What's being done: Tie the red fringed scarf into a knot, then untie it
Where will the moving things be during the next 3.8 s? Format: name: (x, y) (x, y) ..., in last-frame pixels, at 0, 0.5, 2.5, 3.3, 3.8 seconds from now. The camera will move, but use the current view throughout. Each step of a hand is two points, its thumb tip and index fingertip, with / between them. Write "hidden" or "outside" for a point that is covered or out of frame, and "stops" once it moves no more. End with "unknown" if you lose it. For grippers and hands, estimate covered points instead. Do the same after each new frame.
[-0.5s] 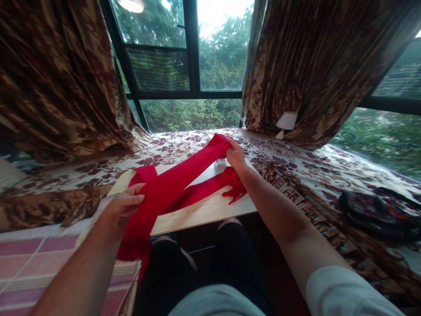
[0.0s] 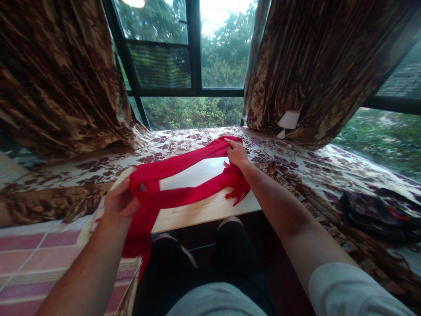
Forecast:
red fringed scarf: (187, 162) (190, 188) (174, 165) (172, 191) (166, 182)
left hand: (132, 183)/(133, 175) (139, 173)/(141, 165) (94, 153)/(95, 142) (110, 142)/(105, 131) (82, 135)/(72, 119)
right hand: (228, 146)/(224, 139) (204, 180)/(206, 181) (199, 167)/(196, 167) (189, 204)/(181, 202) (179, 197)/(181, 191)

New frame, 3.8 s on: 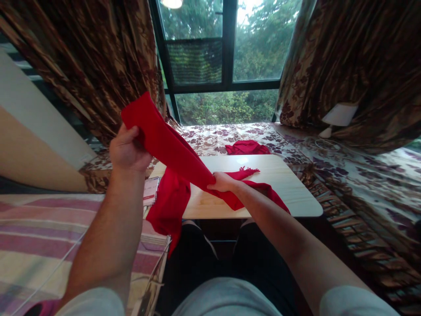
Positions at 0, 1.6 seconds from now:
red fringed scarf: (199, 175) (231, 180)
left hand: (141, 128)/(135, 114) (183, 176)/(181, 174)
right hand: (208, 190)/(209, 184) (256, 171)/(256, 170)

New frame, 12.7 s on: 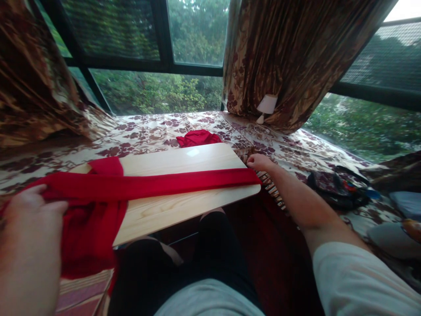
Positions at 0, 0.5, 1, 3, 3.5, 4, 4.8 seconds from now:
red fringed scarf: (158, 185) (166, 185) (169, 176) (172, 174) stops
right hand: (247, 167)/(249, 167) (216, 173)/(223, 171) (225, 161)/(233, 162) (202, 167)/(205, 161) stops

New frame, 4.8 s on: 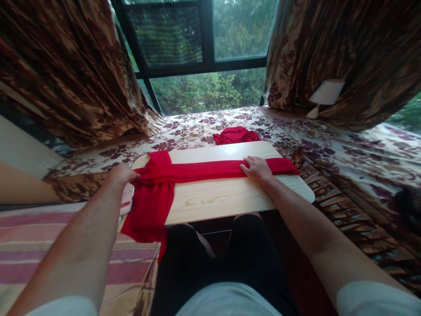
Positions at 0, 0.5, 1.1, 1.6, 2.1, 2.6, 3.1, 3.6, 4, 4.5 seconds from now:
red fringed scarf: (212, 169) (213, 170) (227, 168) (226, 170) (224, 169) (215, 184) stops
right hand: (241, 165)/(243, 160) (241, 165)/(244, 160) (241, 165)/(244, 160) (241, 165)/(244, 160) (241, 165)/(244, 159) (205, 167)/(205, 167) (191, 172)/(195, 174) (197, 157)/(197, 162) (195, 162)/(197, 166) (194, 165)/(197, 170)

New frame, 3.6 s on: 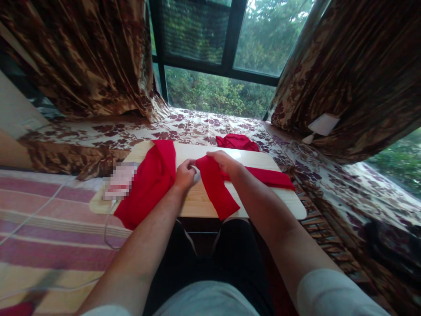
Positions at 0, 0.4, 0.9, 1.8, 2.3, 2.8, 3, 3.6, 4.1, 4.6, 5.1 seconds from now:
left hand: (195, 170)/(198, 164) (201, 168)/(198, 166) (202, 170)/(203, 166) (201, 169)/(202, 167) (197, 166)/(194, 171) (206, 174)/(206, 164) (205, 172)/(204, 164) (204, 173)/(204, 169) (201, 169)/(197, 166) (200, 168)/(199, 169) (195, 165)/(190, 165)
right hand: (206, 154)/(205, 159) (204, 158)/(205, 162) (203, 161)/(204, 167) (201, 164)/(205, 171) (206, 153)/(205, 158) (206, 151)/(206, 157) (205, 153)/(204, 158) (203, 153)/(202, 158) (204, 155)/(203, 160) (204, 157)/(202, 161) (205, 164)/(204, 168)

